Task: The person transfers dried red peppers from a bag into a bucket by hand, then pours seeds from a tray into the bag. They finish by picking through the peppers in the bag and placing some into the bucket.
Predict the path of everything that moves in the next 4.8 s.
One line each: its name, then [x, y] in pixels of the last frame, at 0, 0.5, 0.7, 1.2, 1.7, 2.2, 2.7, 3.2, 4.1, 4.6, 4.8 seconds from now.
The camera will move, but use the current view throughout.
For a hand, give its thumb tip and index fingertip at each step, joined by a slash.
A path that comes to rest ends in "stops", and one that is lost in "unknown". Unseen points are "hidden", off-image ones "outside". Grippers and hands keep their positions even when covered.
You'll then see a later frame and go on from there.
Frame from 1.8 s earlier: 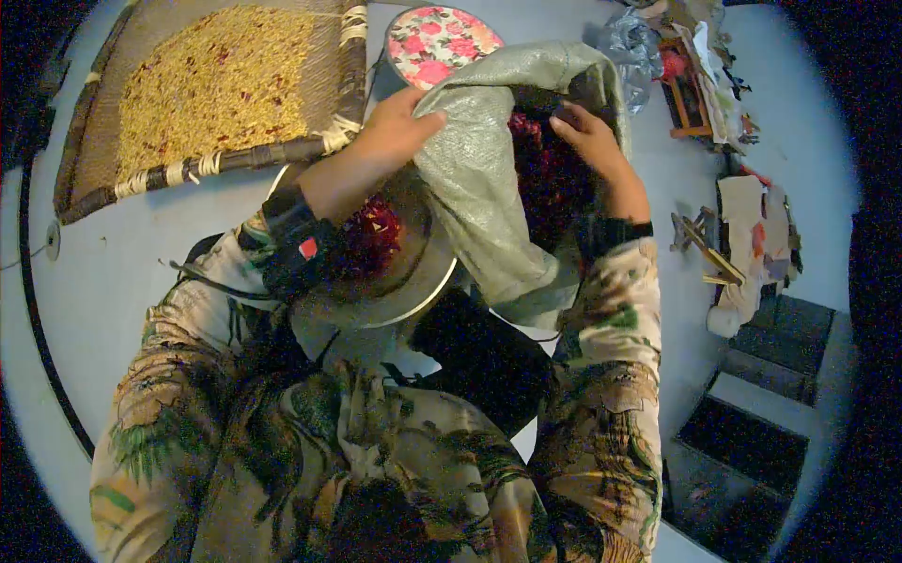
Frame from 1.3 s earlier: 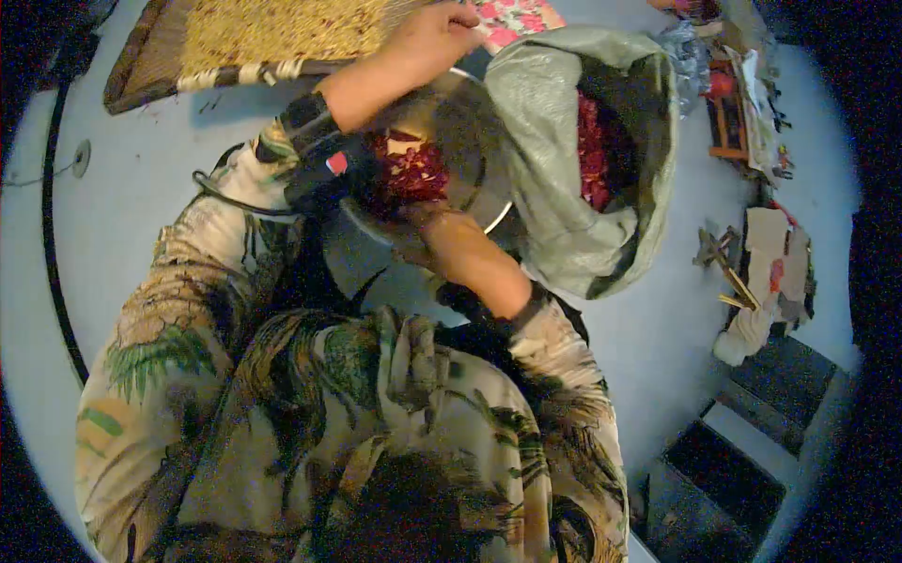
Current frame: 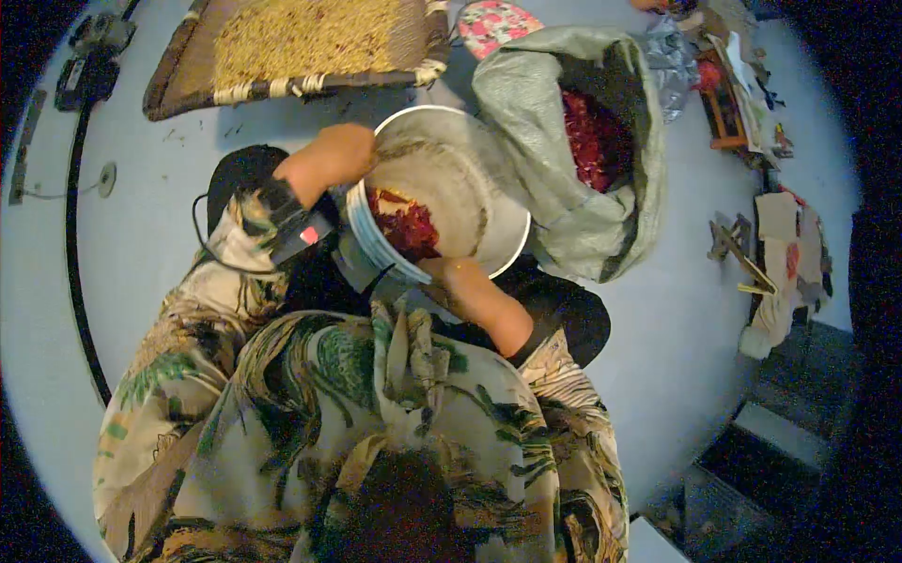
white and teal plastic bucket: [434, 197] [443, 236] [436, 236] [451, 232] [456, 200] [499, 210] [528, 129] [596, 73] [623, 100] [613, 101] [605, 96]
batch of dried red peppers: [403, 225] [410, 245] [409, 241] [415, 214] [415, 203] hidden hidden hidden hidden hidden hidden
left hand: [370, 160]/[358, 158] [400, 197]/[391, 181] [399, 185]/[391, 172] [419, 176]/[406, 154] [422, 172]/[397, 138] [325, 174]/[317, 168] [256, 204]/[254, 182] outside [742, 19]/outside outside outside
right hand: [429, 283]/[422, 271] [439, 281]/[434, 273] [453, 230]/[457, 231] [409, 248]/[397, 243] [405, 280]/[406, 262] [533, 260]/[535, 257] [759, 295]/[736, 266] [724, 163]/[713, 143] [691, 186]/[685, 164] [694, 185]/[687, 165] [694, 179]/[689, 156]

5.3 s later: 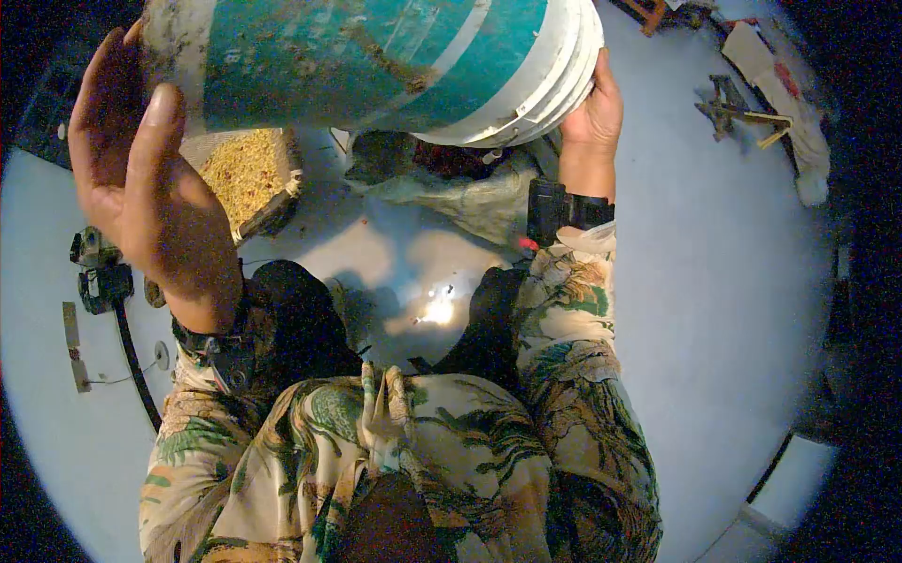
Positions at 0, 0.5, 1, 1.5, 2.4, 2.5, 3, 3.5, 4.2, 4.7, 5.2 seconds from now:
green woven sack: [451, 180] [451, 180] [451, 180] [451, 180] [451, 180] [451, 180] [451, 180] [451, 180] [451, 180] [451, 180] [421, 144]
white and teal plastic bucket: [388, 68] [391, 75] [369, 80] [381, 65] [368, 145] [405, 139] [363, 254] [358, 284] [351, 255] [379, 258] [386, 228]
left hand: [159, 87]/[113, 46] [169, 95]/[144, 45] [119, 139]/[77, 93] unknown
right hand: [604, 49]/[581, 27] [613, 58]/[594, 36] [618, 57]/[595, 27] [619, 64]/[599, 38] [551, 252]/[561, 193] [547, 296]/[539, 252] [447, 392]/[426, 377] [399, 357]/[393, 350] [382, 285]/[382, 280] [426, 297]/[418, 294] [428, 187]/[421, 155]

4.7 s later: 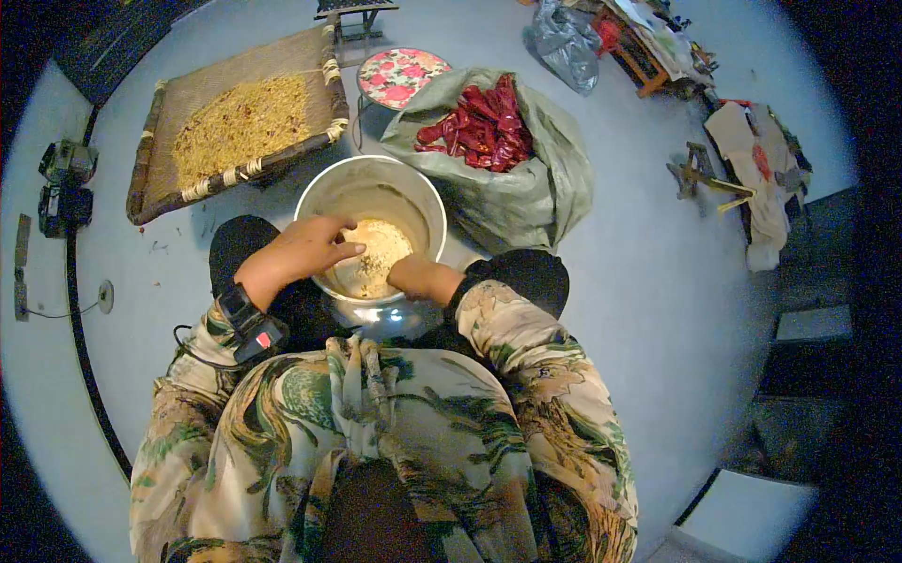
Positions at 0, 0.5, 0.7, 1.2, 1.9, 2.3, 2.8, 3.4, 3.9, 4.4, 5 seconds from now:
green woven sack: [493, 159] [497, 142] [495, 139] [496, 130] [479, 144] [481, 143] [479, 135] [473, 136] [471, 136] [467, 142] [467, 143]
white and teal plastic bucket: [371, 232] [382, 209] stops
left hand: [360, 250]/[352, 229] [400, 145]/[393, 124] [409, 115]/[393, 97] [436, 89]/[435, 80] [408, 94]/[409, 94] [411, 90]/[411, 95] [406, 90]/[407, 97] [401, 84]/[401, 90] [402, 97]/[389, 89] [393, 109]/[384, 96] [387, 113]/[379, 95]
right hand: [403, 287]/[395, 283] [442, 174]/[446, 142] [442, 171]/[450, 147] [451, 189]/[449, 178] [543, 132]/[569, 119] [525, 112]/[543, 104] [468, 158]/[467, 126] [488, 173]/[480, 163] [489, 191]/[484, 186] [474, 175]/[481, 167] [458, 159]/[456, 146]

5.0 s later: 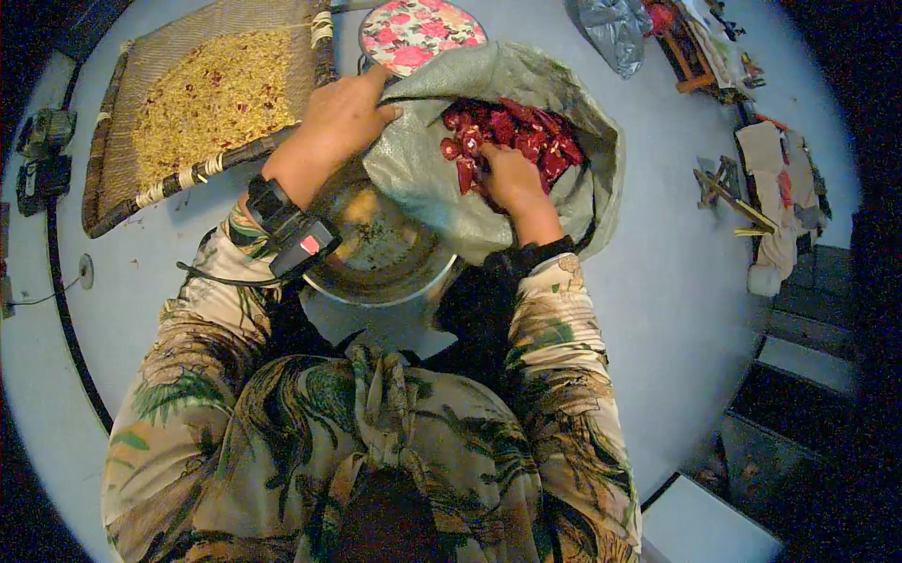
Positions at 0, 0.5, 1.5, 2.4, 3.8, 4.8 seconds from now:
dried red pepper: hidden [507, 164] [473, 142] [456, 148] hidden hidden
left hand: [395, 110]/[386, 80] [387, 116]/[381, 79] [440, 164]/[438, 146] [452, 155]/[451, 137] [454, 158]/[453, 140] [467, 164]/[474, 137]
right hand: [482, 171]/[481, 151] [503, 171]/[512, 165] [475, 158]/[479, 142] [457, 163]/[466, 161] [529, 155]/[537, 144] [526, 133]/[518, 123]

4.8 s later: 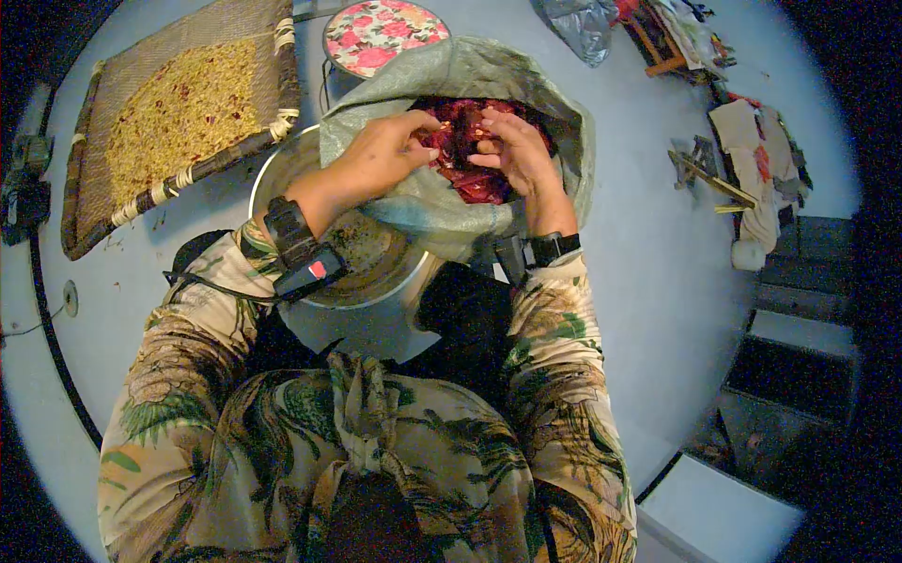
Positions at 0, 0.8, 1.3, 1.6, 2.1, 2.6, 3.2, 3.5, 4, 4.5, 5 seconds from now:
left hand: [431, 155]/[437, 129] [436, 131]/[432, 126] [430, 120]/[425, 112] [426, 129]/[422, 119] [428, 128]/[421, 128] [430, 117]/[430, 128] [430, 116]/[428, 119] [429, 126]/[423, 123] [426, 111]/[425, 124] [430, 123]/[420, 121] [424, 120]/[420, 130]
right hand: [490, 121]/[482, 112] [449, 120]/[442, 125] [447, 122]/[444, 128] [440, 131]/[440, 134] [439, 134]/[437, 135] [447, 125]/[443, 126] [450, 127]/[446, 125] [441, 132]/[440, 130] [444, 125]/[440, 127] [442, 129]/[440, 128] [437, 129]/[434, 132]

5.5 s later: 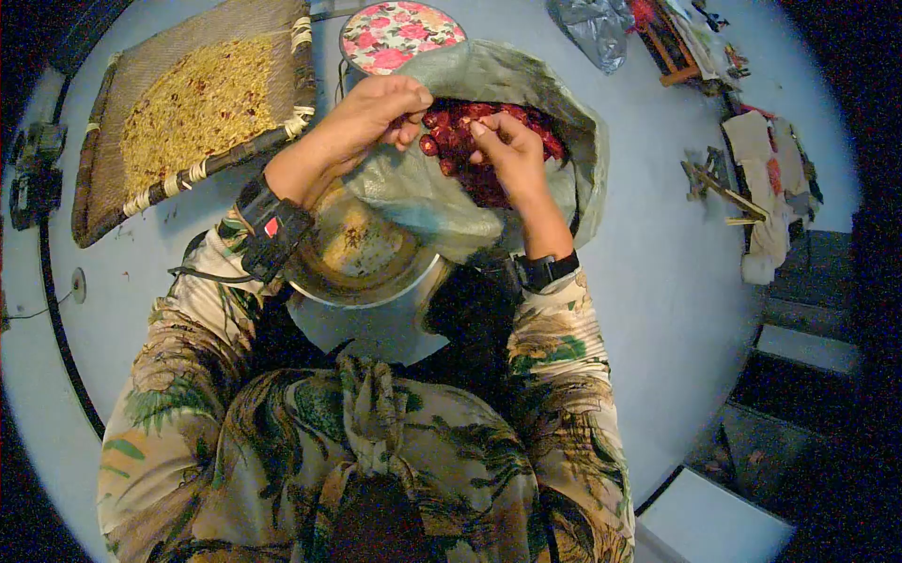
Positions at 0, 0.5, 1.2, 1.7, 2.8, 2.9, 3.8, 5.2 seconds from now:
left hand: [427, 98]/[423, 112] [419, 136]/[402, 153] [417, 190]/[412, 186] [426, 180]/[418, 178] [443, 163]/[431, 161] [441, 163]/[430, 162] [418, 213]/[421, 191] [428, 198]/[427, 180]
right hand: [474, 124]/[471, 127] [480, 123]/[474, 119] [511, 139]/[519, 127] [484, 150]/[489, 133] [521, 112]/[513, 114] [530, 112]/[518, 113] [488, 172]/[498, 146] [526, 124]/[517, 122]

